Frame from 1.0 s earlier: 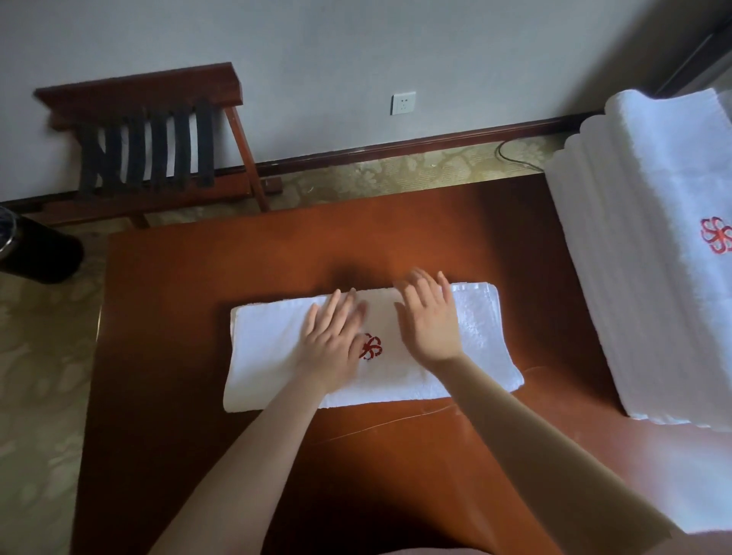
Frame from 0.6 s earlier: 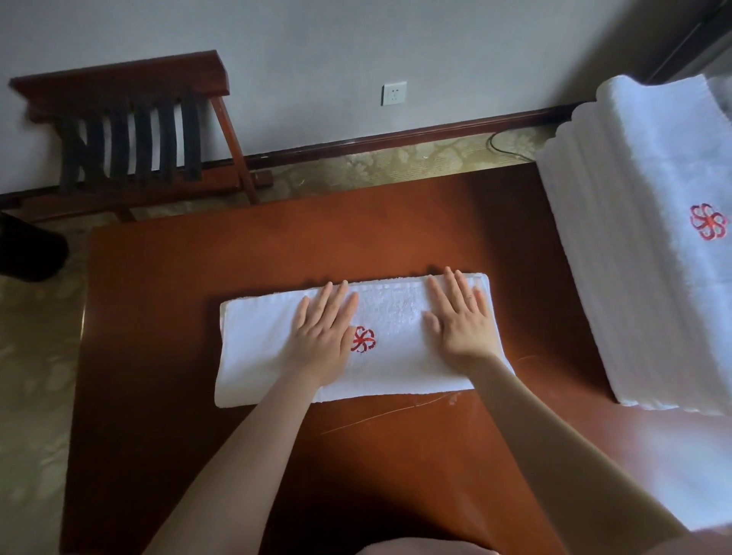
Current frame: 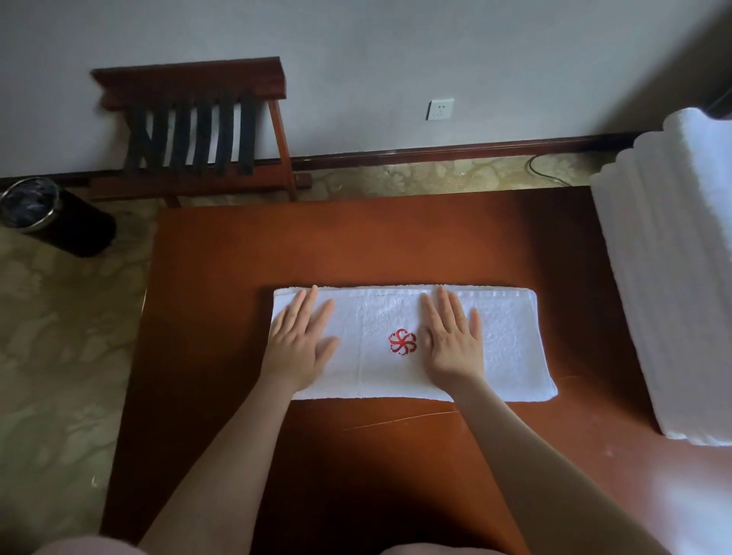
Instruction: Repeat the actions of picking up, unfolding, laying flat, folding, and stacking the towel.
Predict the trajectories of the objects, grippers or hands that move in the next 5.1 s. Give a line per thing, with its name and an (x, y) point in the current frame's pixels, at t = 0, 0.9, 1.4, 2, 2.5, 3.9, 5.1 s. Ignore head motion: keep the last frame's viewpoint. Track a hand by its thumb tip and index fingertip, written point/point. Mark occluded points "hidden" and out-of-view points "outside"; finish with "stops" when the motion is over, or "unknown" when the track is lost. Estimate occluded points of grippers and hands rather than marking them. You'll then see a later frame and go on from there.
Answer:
folded white towel with red flower logo: (403, 342) (402, 349) (455, 370) outside outside outside outside
left hand: (332, 337)/(325, 303) (295, 353)/(295, 315) (362, 326)/(360, 278) (729, 200)/outside outside outside (725, 172)/(706, 145)
right hand: (427, 323)/(429, 293) (511, 362)/(514, 316) (564, 384)/(583, 324) outside outside outside outside

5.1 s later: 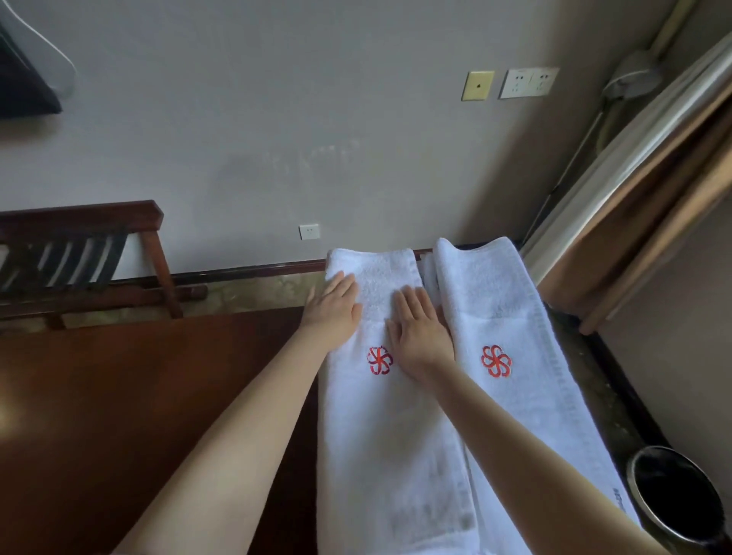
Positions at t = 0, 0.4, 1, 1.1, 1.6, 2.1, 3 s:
left hand: (356, 301)/(354, 279) (354, 391)/(352, 358) (360, 419)/(359, 382) (361, 419)/(362, 386) (353, 394)/(359, 369) (438, 285)/(429, 285) (427, 270)/(438, 254)
right hand: (392, 316)/(400, 287) (396, 436)/(407, 389) (383, 534)/(383, 475) (392, 527)/(388, 479) (441, 436)/(451, 395) (502, 322)/(506, 293) (455, 358)/(438, 335)

